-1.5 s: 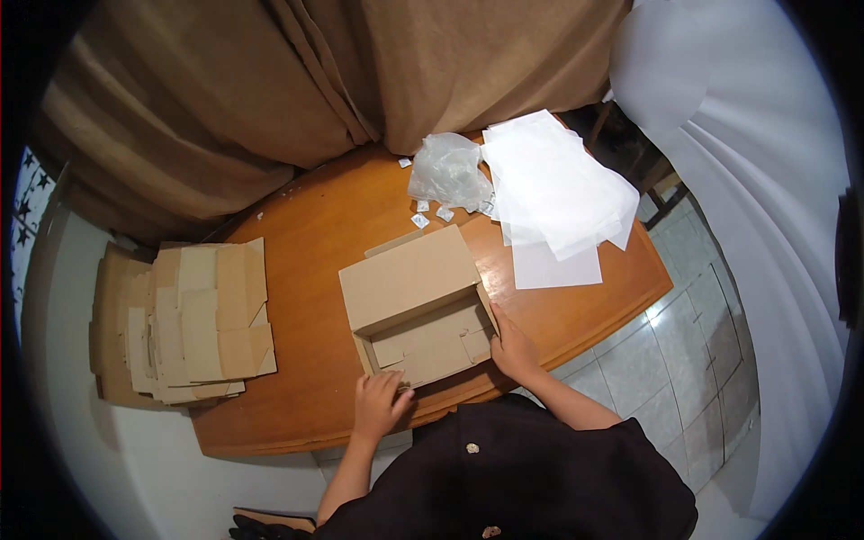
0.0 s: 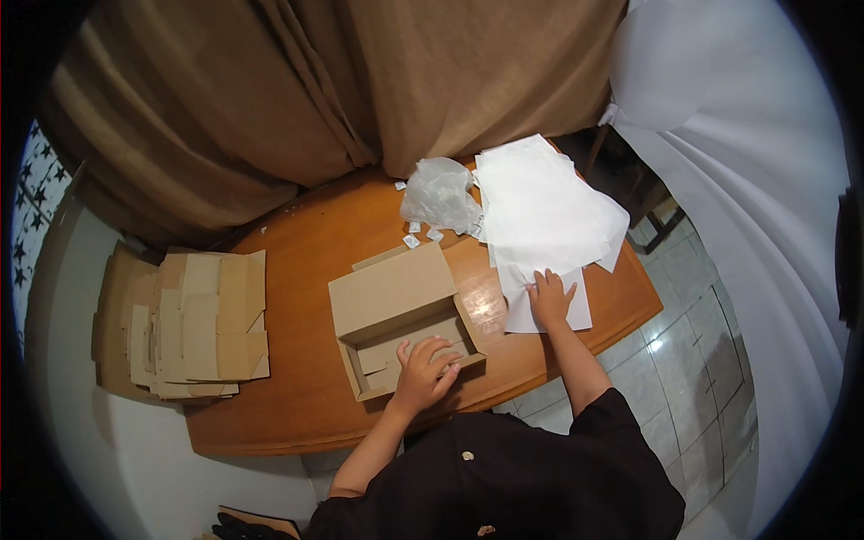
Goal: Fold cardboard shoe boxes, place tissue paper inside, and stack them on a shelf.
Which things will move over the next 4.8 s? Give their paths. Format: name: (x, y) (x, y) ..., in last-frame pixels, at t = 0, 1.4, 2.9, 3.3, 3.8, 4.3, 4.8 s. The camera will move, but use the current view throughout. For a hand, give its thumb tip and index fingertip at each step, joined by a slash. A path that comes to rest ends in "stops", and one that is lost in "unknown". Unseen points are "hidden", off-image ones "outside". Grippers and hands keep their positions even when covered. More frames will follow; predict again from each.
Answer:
white tissue paper sheet: (543, 216) (410, 325) (431, 347) (413, 352) (411, 343) (425, 353) (414, 354)
small silica gel packet: hidden hidden hidden hidden hidden (470, 275) (416, 351)
left hand: (456, 369)/(457, 359) (380, 378)/(375, 383) (428, 367)/(444, 355) (417, 390)/(415, 384) (405, 365)/(401, 362) (403, 352)/(400, 353) (385, 350)/(384, 343)
right hand: (531, 289)/(539, 275) (443, 379)/(437, 359) (487, 334)/(485, 319) (464, 265)/(464, 256) (442, 253)/(448, 241) (473, 280)/(475, 279) (431, 330)/(433, 311)

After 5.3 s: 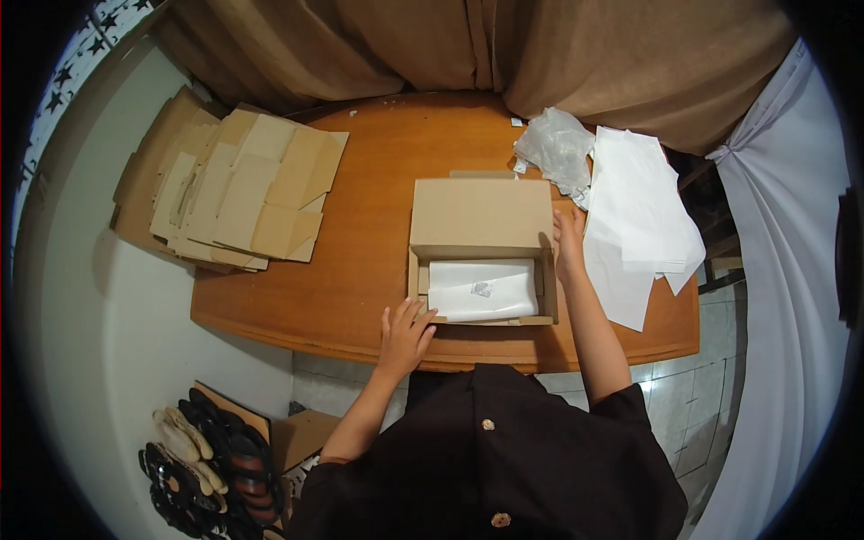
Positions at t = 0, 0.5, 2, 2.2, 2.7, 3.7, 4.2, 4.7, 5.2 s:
brown cardboard shoe box: (483, 251) (481, 282) (482, 280) (478, 278) (473, 273) outside hidden hidden hidden
left hand: (432, 330)/(433, 312) (419, 317)/(381, 285) (434, 318)/(424, 304) (429, 316)/(426, 303) (434, 294)/(408, 273) outside unknown
right hand: (555, 213)/(569, 210) (524, 308)/(571, 265) (524, 324)/(535, 303) (538, 280)/(546, 256) (527, 309)/(539, 287) outside outside unknown

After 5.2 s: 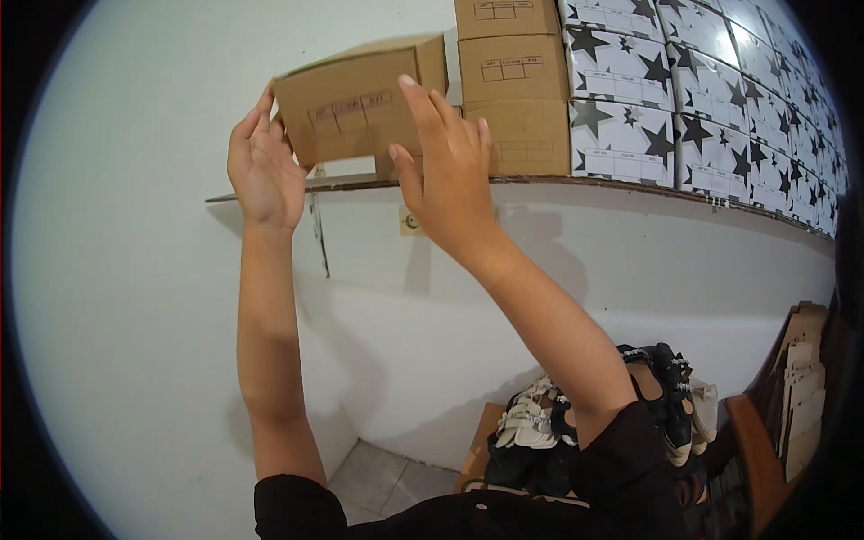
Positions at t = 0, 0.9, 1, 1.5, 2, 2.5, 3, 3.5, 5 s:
brown cardboard shoe box: (362, 108) (388, 96) (388, 96) hidden hidden hidden hidden hidden hidden
left hand: (250, 108)/(286, 83) (364, 141)/(343, 91) (358, 196)/(326, 131) (542, 450)/(545, 431) unknown
right hand: (400, 152)/(406, 86) (436, 159)/(459, 108) (502, 211)/(524, 156) (694, 534)/(713, 529) unknown

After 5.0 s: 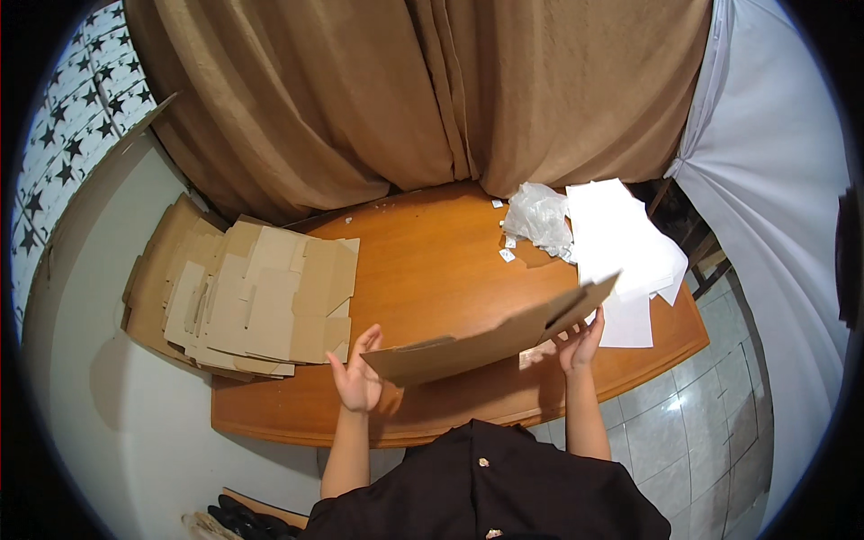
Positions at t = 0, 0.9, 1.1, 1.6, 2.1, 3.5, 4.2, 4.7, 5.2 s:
brown cardboard shoe box: (486, 344) (505, 360) (502, 357) (468, 361) (480, 383) (478, 364) stops
left hand: (327, 361)/(369, 336) (484, 358)/(484, 347) (483, 350)/(484, 348) (418, 310)/(434, 316) (412, 360)/(428, 377) (372, 347)/(381, 342) (418, 365)/(407, 348) (437, 373)/(437, 362) (426, 361)/(418, 338)
right hand: (605, 311)/(590, 302) (595, 294)/(567, 286) (585, 288)/(563, 293) (536, 314)/(525, 317) (559, 318)/(548, 328) (580, 318)/(577, 316) (544, 341)/(548, 321) (546, 330)/(541, 321) (524, 356)/(538, 321)

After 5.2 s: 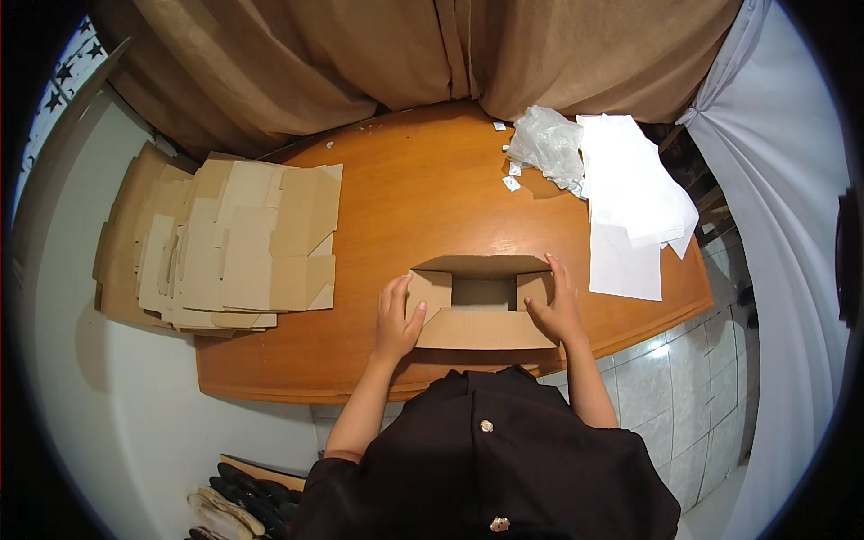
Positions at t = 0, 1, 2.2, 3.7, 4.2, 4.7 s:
brown cardboard shoe box: (482, 302) (481, 308) (474, 251) (498, 240) (510, 244) (510, 244)
white tissue paper sheet: (625, 265) (625, 265) (625, 265) (630, 261) (592, 275) (589, 282)
left hand: (423, 305)/(413, 278) (438, 297)/(413, 264) (411, 310)/(413, 285) (478, 317)/(487, 299) (512, 304)/(521, 283) (521, 304)/(529, 284)
right hand: (530, 300)/(547, 260) (524, 300)/(544, 265) (544, 310)/(538, 289) (574, 286)/(605, 276) (557, 367)/(566, 341) (559, 370)/(559, 356)

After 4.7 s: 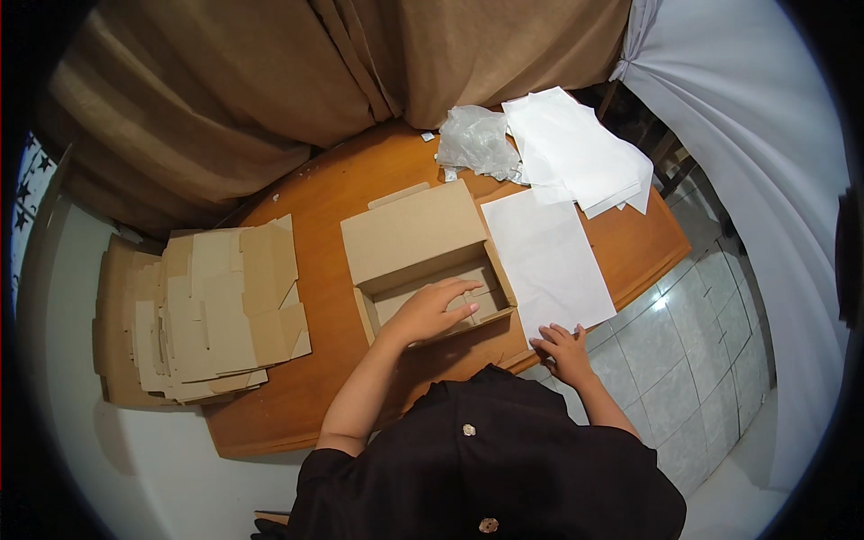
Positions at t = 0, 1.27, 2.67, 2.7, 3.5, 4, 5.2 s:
white tissue paper sheet: (547, 266) (480, 278) (410, 271) (409, 269) (437, 298) (429, 295) (431, 289)
small silica gel packet: (450, 175) (450, 175) (450, 175) (450, 175) (450, 175) (450, 175) (526, 247)
left hand: (475, 309)/(480, 286) (457, 276)/(460, 274) (426, 278)/(433, 251) (429, 280)/(437, 253) (450, 329)/(461, 305) (417, 357)/(420, 348) (401, 288)/(391, 259)
right hand: (543, 358)/(539, 345) (487, 351)/(479, 334) (493, 342)/(482, 327) (493, 341)/(484, 329) (490, 330)/(487, 316) (487, 204)/(483, 201) (539, 249)/(539, 250)

